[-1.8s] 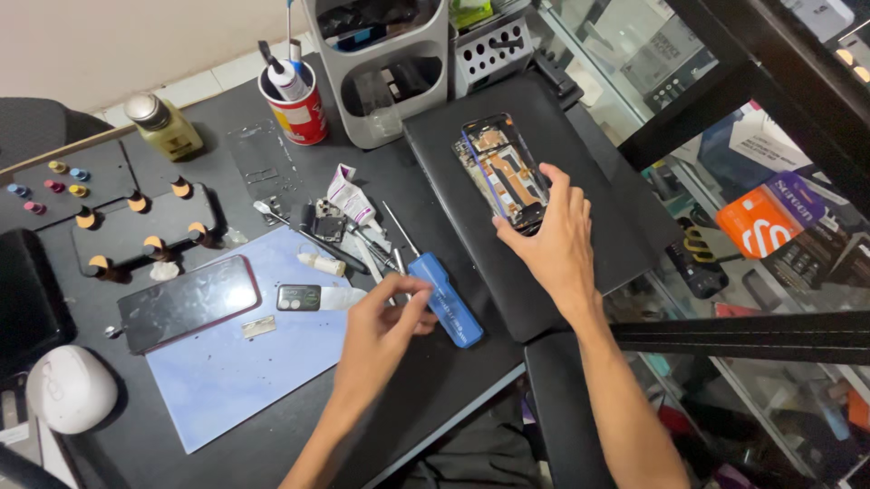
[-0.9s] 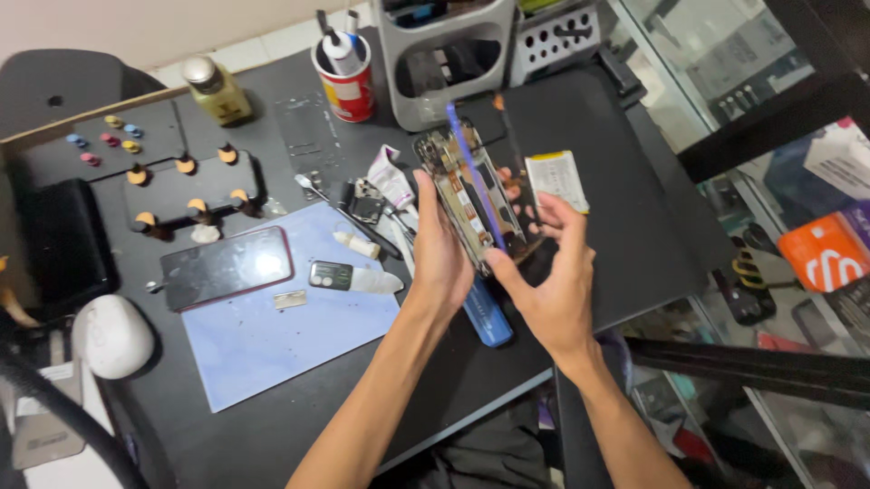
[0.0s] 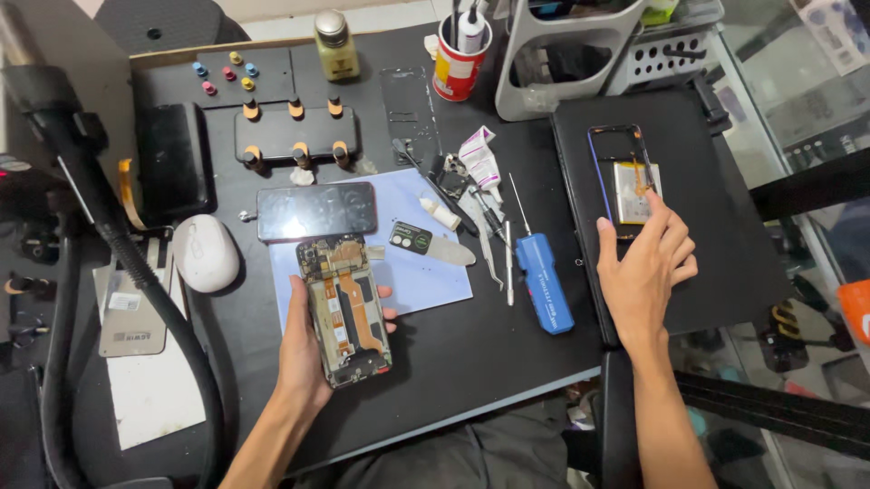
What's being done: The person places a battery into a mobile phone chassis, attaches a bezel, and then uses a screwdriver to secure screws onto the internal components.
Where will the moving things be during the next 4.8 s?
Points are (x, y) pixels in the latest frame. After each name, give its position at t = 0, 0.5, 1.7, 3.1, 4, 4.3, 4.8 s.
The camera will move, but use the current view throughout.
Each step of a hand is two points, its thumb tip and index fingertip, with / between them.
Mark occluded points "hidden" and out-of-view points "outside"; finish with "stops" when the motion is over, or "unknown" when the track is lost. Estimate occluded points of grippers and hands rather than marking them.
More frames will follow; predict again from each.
open phone chassis: (344, 311) (344, 340) (355, 354) (330, 336) (320, 354) (323, 353) (328, 351)
blue phone bezel: (623, 185) (555, 195) (571, 205) stops
silver phone battery with yellow edges: (635, 193) (635, 193) (661, 176) (239, 386) (239, 423) (235, 421) (261, 398)
left hand: (292, 277)/(365, 270) (296, 306)/(365, 302) (307, 324)/(369, 310) (263, 317)/(319, 286) (251, 342)/(308, 308) (260, 339)/(315, 308) (329, 352)/(319, 306)
right hand: (599, 224)/(654, 192) (549, 239)/(602, 200) (624, 205)/(658, 167) (353, 331)/(353, 309) (345, 363)/(343, 327) (335, 361)/(335, 322) (336, 354)/(346, 299)

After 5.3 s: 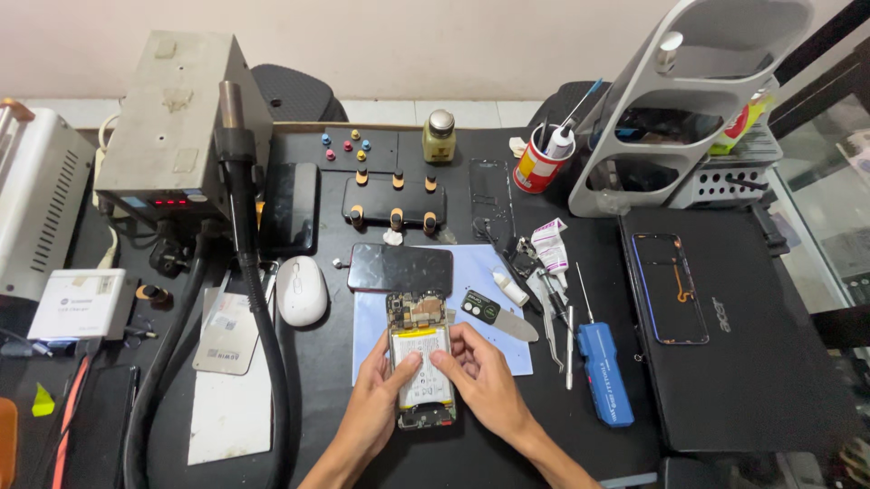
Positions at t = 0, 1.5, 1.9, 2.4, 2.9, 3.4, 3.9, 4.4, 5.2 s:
blue phone bezel: (670, 288) (670, 288) (669, 290) (660, 276) (425, 342) (411, 349) (440, 339) (442, 341) (448, 359)
silver phone battery with yellow edges: (421, 368) (427, 377) (438, 375) (432, 365) (421, 361) (424, 354) (424, 355) (417, 354) (416, 356)
left hand: (418, 356)/(416, 319) (417, 353)/(428, 332) (429, 368)/(430, 328) (423, 359)/(422, 319) (372, 357)/(413, 319) (352, 378)/(413, 323) (347, 361)/(413, 317) (360, 350)/(406, 317) (362, 350)/(406, 320)
right hand: (435, 357)/(432, 347) (520, 327)/(523, 303) (636, 318)/(694, 279) (629, 314)/(692, 270) (433, 423)/(445, 348) (422, 431)/(418, 370) (515, 359)/(445, 361) (511, 371)/(428, 364) (506, 397)/(415, 367)

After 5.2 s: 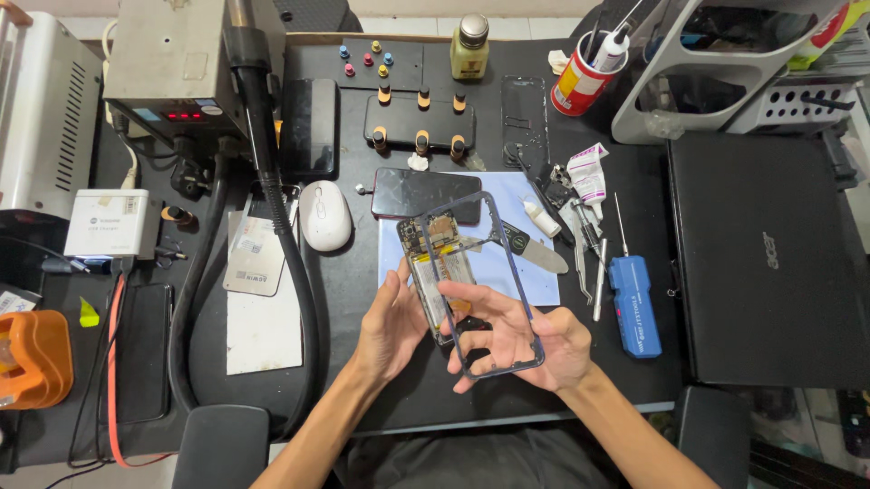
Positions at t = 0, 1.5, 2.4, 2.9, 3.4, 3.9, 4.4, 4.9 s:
open phone chassis: (439, 276) (451, 278) (447, 286) (436, 281) (417, 282) (417, 280) (427, 278) (427, 278)
blue phone bezel: (480, 284) (404, 332) (467, 287) (521, 229) (505, 240) (500, 245) (453, 260) (457, 269)
silver phone battery with yellow edges: (443, 281) (456, 286) (448, 294) (441, 287) (427, 286) (426, 285) (439, 281) (439, 281)
left hand: (388, 272)/(432, 244) (431, 314)/(441, 250) (431, 279)/(442, 256) (423, 283)/(420, 261) (410, 291)/(390, 274) (409, 297)/(391, 276) (445, 323)/(390, 269) (447, 327)/(416, 278)
right hand: (543, 324)/(442, 291) (452, 399)/(457, 314) (509, 362)/(482, 291) (551, 294)/(525, 235) (538, 302)/(515, 242) (533, 307)/(504, 245) (476, 336)/(500, 255) (470, 347)/(507, 258)

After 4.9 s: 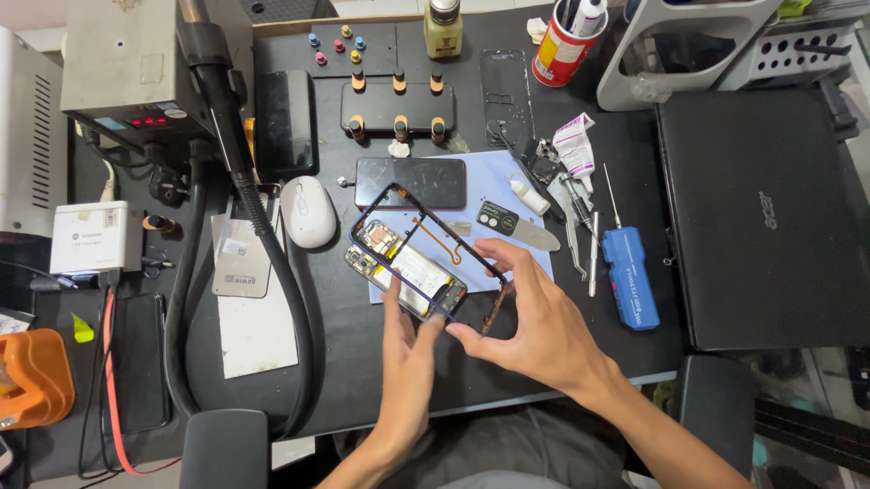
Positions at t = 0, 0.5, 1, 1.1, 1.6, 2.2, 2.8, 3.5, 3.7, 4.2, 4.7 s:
blue phone bezel: (431, 259) (415, 310) (440, 329) (439, 329) (446, 330) (452, 331) (453, 325) (462, 327) (447, 319) (427, 314) (431, 312)
left hand: (435, 317)/(401, 270) (407, 311)/(408, 256) (424, 326)/(436, 271) (430, 332)/(436, 272) (453, 353)/(443, 275) (470, 358)/(454, 281) (470, 379)/(457, 268) (463, 386)/(460, 271) (444, 367)/(454, 261) (408, 342)/(435, 251) (423, 347)/(438, 253)
right hand: (456, 336)/(486, 243) (469, 382)/(473, 271) (499, 307)/(489, 291) (491, 315)/(488, 294) (484, 314)/(486, 295) (485, 308)/(491, 303) (489, 314)/(493, 308) (489, 320)/(496, 310) (486, 306)/(488, 296) (484, 326)/(477, 301) (482, 314)/(473, 295)

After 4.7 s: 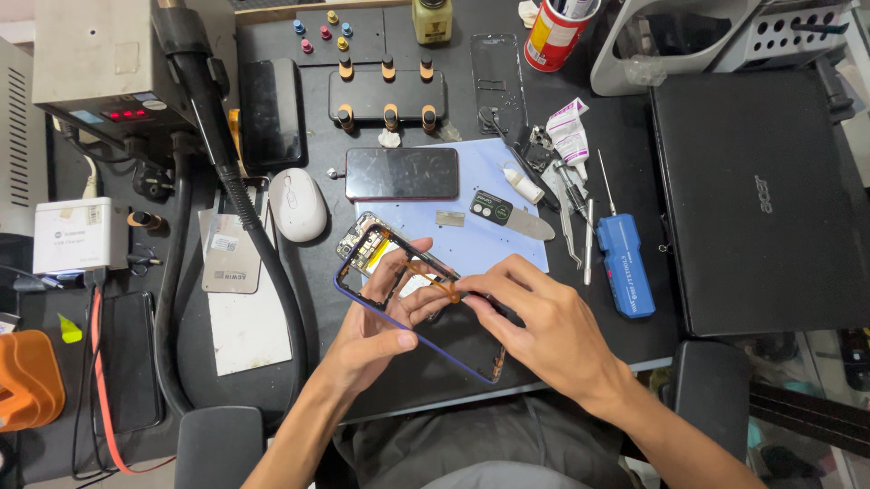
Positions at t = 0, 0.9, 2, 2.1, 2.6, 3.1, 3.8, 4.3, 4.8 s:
open phone chassis: (397, 265) (397, 265) (397, 265) (397, 265) (397, 265) (393, 272) (390, 266) (404, 267) (421, 269)
blue phone bezel: (420, 304) (421, 302) (420, 313) (412, 313) (399, 308) (461, 237) (446, 240) (453, 226) (405, 264)
silver phone battery with yellow edges: (404, 269) (404, 269) (404, 269) (404, 269) (404, 269) (397, 276) (395, 272) (409, 272) (423, 278)
left hand: (413, 340)/(426, 244) (415, 341)/(423, 242) (400, 352)/(430, 253) (387, 348)/(420, 248) (373, 345)/(403, 239) (360, 260)/(341, 227) (354, 253)/(337, 220) (395, 266)/(389, 238) (403, 276)/(400, 239)
right hand: (472, 305)/(463, 286) (473, 303)/(466, 283) (480, 291)/(473, 277) (491, 268)/(466, 288) (468, 277)/(422, 326) (501, 267)/(479, 247) (476, 268)/(468, 248) (476, 273)/(475, 240) (420, 324)/(443, 262)

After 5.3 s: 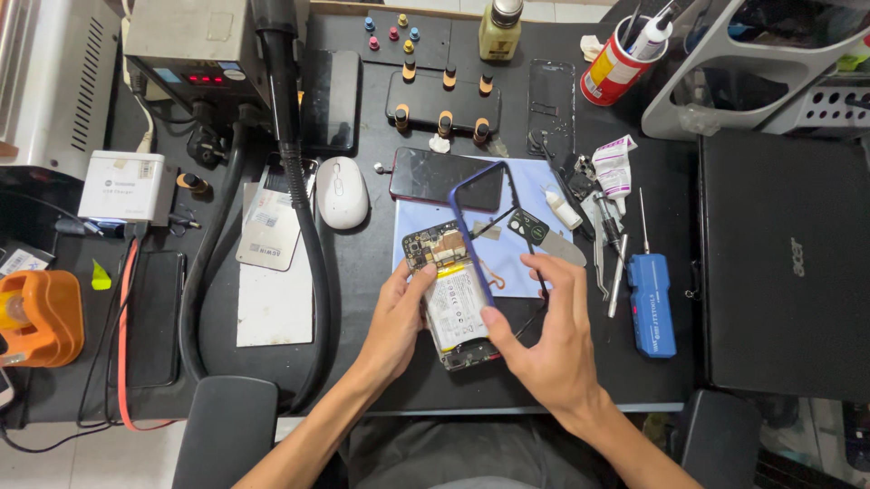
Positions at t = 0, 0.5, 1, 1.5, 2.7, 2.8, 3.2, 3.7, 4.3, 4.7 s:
open phone chassis: (453, 295) (446, 295) (458, 292) (458, 295) (463, 292) (464, 292) (474, 290) (468, 288) (480, 292) (483, 298)
blue phone bezel: (500, 251) (498, 259) (483, 273) (476, 277) (472, 284) (472, 284) (474, 282) (468, 286) (436, 309) (437, 312)
silver phone battery with yellow edges: (455, 306) (450, 305) (459, 303) (459, 306) (469, 302) (470, 301) (479, 300) (475, 299) (486, 299) (485, 306)
left hand: (431, 267)/(446, 255) (424, 271)/(440, 257) (436, 295)/(446, 255) (441, 299)/(448, 259) (444, 300)/(447, 256) (442, 301)/(447, 253) (455, 297)/(465, 263) (436, 279)/(464, 263) (440, 282)/(473, 279) (439, 272)/(469, 264)
right hand: (488, 311)/(530, 258) (486, 317)/(513, 261) (472, 331)/(472, 273) (468, 337)/(463, 285) (467, 346)/(461, 288) (466, 347)/(458, 288) (469, 346)/(461, 282) (463, 343)/(506, 258) (444, 373)/(446, 311) (586, 217)/(583, 200)

